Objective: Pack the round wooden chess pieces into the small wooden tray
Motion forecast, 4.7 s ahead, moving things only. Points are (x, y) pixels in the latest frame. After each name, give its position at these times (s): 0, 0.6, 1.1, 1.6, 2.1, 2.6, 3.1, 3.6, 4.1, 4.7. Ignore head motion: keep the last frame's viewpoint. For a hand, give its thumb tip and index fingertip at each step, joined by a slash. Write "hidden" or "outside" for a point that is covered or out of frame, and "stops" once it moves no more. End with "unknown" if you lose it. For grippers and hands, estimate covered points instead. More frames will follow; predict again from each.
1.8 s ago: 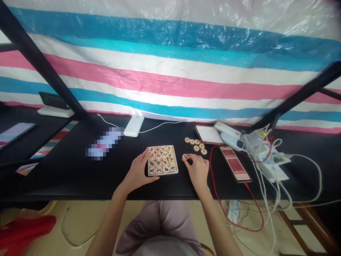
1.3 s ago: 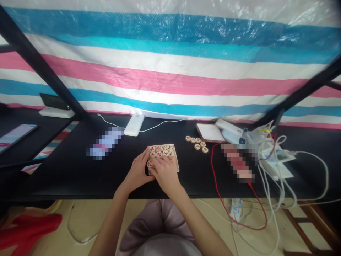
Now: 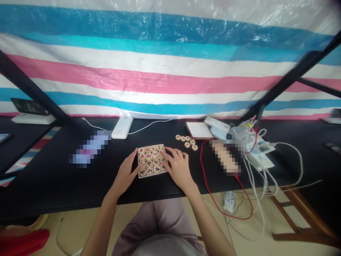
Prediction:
round wooden chess piece: (187, 144) (182, 156) (148, 164) stops
round wooden chess piece: (178, 137) (178, 137) (178, 137) (176, 137) (168, 154) (156, 163) stops
round wooden chess piece: (183, 139) (183, 139) (183, 139) (183, 139) (183, 139) (183, 139) (182, 139) (177, 154) (163, 163) (163, 159)
round wooden chess piece: (194, 147) (194, 147) (194, 147) (194, 147) (194, 147) (194, 147) (194, 147) (194, 147) (194, 147) (176, 158)
left hand: (141, 164)/(137, 149) (140, 164)/(138, 150) (140, 165)/(138, 151) (147, 178)/(136, 150) stops
right hand: (165, 160)/(163, 152) (183, 156)/(179, 157) (148, 169)/(147, 170) (177, 144)/(175, 136) (166, 156)/(169, 157) (155, 167)/(157, 167) (182, 147)/(183, 138) (178, 154)/(176, 154) (163, 166)/(162, 165) (183, 154)/(182, 147)

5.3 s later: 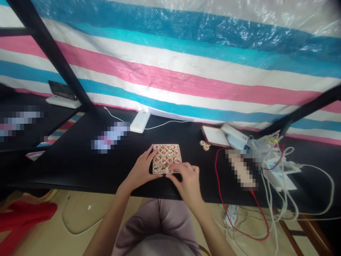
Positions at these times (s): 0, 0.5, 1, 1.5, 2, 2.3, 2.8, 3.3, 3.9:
round wooden chess piece: (166, 171) (157, 169) stops
round wooden chess piece: (206, 147) (206, 147) (201, 151) (167, 169) (165, 168) (164, 166) stops
round wooden chess piece: (202, 143) (202, 143) (202, 143) (202, 143) (202, 143) (202, 143) (202, 143) (192, 153) (172, 166)
right hand: (171, 171)/(173, 169) (163, 171)/(160, 168) (201, 155)/(199, 152) (168, 173)/(168, 168) (166, 173)/(165, 172) (166, 170)/(163, 169) (199, 153)/(201, 142) (194, 154)/(192, 155) (174, 171)/(172, 171)

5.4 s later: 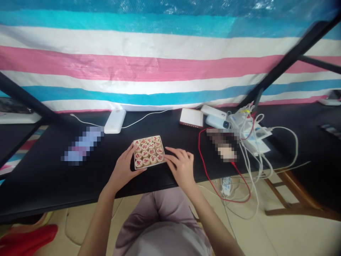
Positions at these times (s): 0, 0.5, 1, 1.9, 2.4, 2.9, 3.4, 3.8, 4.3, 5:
left hand: (144, 167)/(137, 145) (144, 164)/(135, 142) (132, 153)/(126, 141) (130, 154)/(128, 144) (130, 155)/(130, 146) (130, 154)/(129, 144) (131, 154)/(129, 144) (131, 155)/(129, 145) stops
right hand: (169, 158)/(166, 156) (232, 154)/(227, 149) (242, 150)/(232, 146) (238, 151)/(227, 153) (237, 152)/(226, 156) (240, 150)/(228, 147) (245, 150)/(233, 152) (247, 154)/(237, 155) (237, 151)/(228, 155) (238, 149)/(227, 148)

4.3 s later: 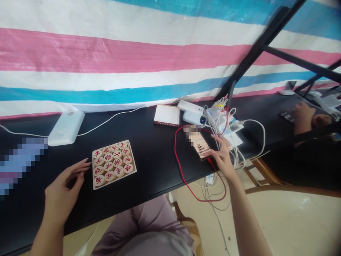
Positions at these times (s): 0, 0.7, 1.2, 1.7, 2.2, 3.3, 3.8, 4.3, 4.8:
right hand: (212, 151)/(204, 155) (213, 149)/(203, 147) (210, 148)/(201, 148) (220, 149)/(211, 152) (217, 150)/(208, 150) (208, 152)/(201, 149) (209, 152)/(202, 149) (212, 151)/(205, 149) (215, 153)/(207, 153)

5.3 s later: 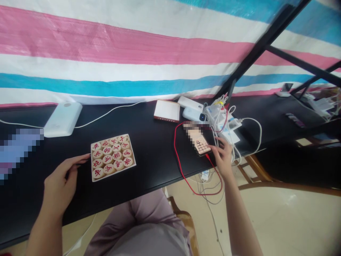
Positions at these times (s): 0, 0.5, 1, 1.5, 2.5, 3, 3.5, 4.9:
right hand: (213, 147)/(207, 145) (198, 141)/(196, 134) (204, 138)/(201, 133) (204, 139)/(201, 133) (217, 154)/(206, 143) (209, 148)/(205, 143) (209, 147)/(203, 144) (217, 144)/(209, 145)

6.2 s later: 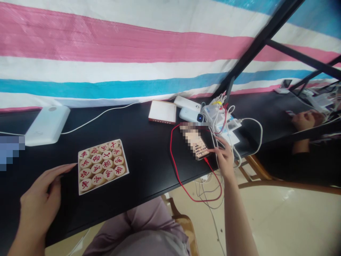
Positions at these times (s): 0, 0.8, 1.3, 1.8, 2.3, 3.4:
right hand: (216, 148)/(208, 149) (217, 148)/(208, 148) (217, 148)/(209, 148) (200, 137)/(193, 132) (197, 137)/(191, 134) (210, 154)/(201, 155)

